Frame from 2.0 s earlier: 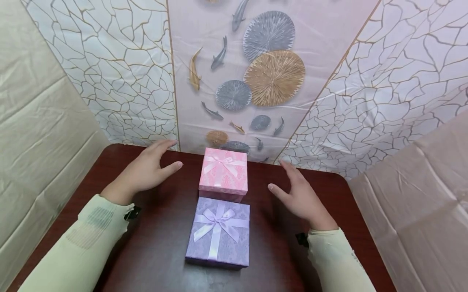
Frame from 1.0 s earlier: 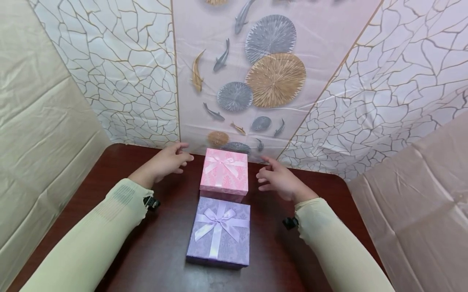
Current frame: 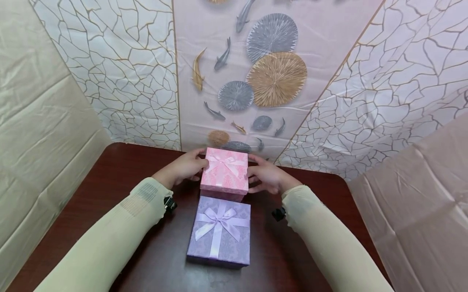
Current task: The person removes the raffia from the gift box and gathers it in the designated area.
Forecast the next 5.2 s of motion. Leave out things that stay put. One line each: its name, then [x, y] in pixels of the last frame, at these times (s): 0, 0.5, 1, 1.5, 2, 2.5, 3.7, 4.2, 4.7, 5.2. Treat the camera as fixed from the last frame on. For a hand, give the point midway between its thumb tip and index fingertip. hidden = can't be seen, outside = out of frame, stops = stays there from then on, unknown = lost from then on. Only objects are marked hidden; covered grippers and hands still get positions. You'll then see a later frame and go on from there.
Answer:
pink gift box lid: [224, 170] [225, 171] [225, 170] [225, 170] [225, 169] [227, 167] [231, 151] [235, 145] stops
left hand: [213, 156] [214, 156] [213, 157] [214, 156] [215, 156] [214, 153] [215, 144] [216, 145] [216, 147] [211, 145]
right hand: [250, 163] [251, 164] [250, 165] [250, 165] [250, 164] [252, 162] [259, 147] [262, 147] stops

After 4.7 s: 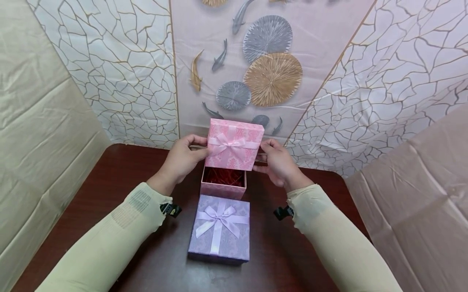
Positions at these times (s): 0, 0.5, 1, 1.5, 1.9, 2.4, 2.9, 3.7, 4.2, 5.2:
pink gift box lid: [234, 144] [232, 147] [229, 147] [231, 149] [233, 155] [231, 160] [228, 164] [221, 166] [217, 165] [192, 157]
left hand: [215, 147] [210, 144] [206, 143] [206, 147] [206, 152] [207, 152] [205, 155] [202, 156] [197, 156] [177, 145]
right hand: [264, 145] [263, 147] [259, 148] [259, 151] [261, 154] [261, 157] [258, 160] [251, 161] [246, 160] [223, 153]

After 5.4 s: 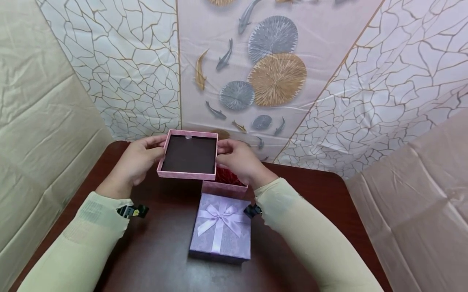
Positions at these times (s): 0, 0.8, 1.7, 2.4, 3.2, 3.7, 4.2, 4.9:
pink gift box lid: [189, 154] [170, 156] [159, 165] [158, 171] stops
left hand: [174, 141] [157, 141] [147, 150] [148, 155] [145, 157] [146, 159] [146, 155] [160, 137]
right hand: [220, 151] [201, 154] [187, 166] [184, 171] [179, 163] [178, 164] [173, 162] [182, 152]

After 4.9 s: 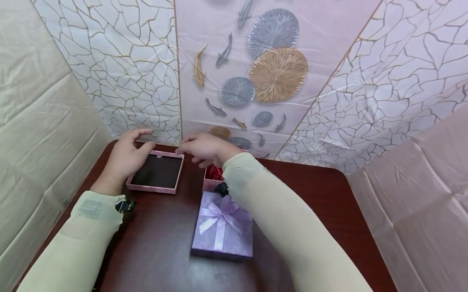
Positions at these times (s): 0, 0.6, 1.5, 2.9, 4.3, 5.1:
red raffia bunch: [216, 173] [216, 173] [216, 173] [210, 165] hidden [222, 171]
left hand: [159, 136] [201, 148] [220, 158] [220, 160] unknown
right hand: [182, 150] [205, 153] [222, 157] [217, 169] [219, 179] [221, 178]

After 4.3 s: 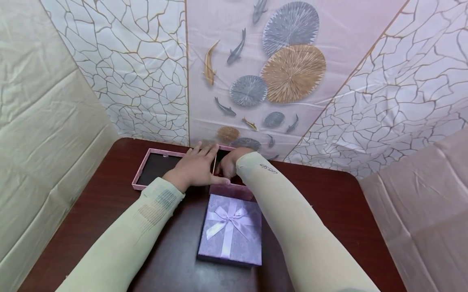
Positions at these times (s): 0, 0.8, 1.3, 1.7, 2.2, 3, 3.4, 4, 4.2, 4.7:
red raffia bunch: hidden [235, 179] [234, 174] [233, 167] [235, 160] [250, 148] [265, 150] [284, 161] [284, 167] [283, 175]
right hand: [227, 180] [229, 180] [231, 169] [233, 162] [240, 155] [257, 144] [272, 147] [290, 159] [292, 165] [291, 174]

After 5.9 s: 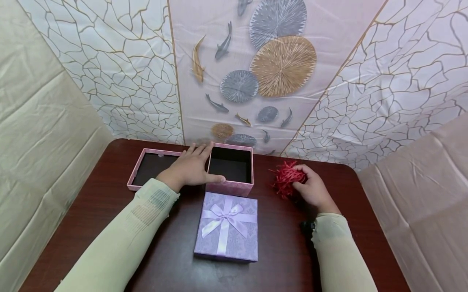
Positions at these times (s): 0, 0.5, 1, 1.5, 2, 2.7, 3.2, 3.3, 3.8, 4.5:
right hand: [296, 175] [294, 178] [290, 179] [290, 176] [291, 172] [294, 169] [289, 169] [287, 169] [283, 170] [273, 186]

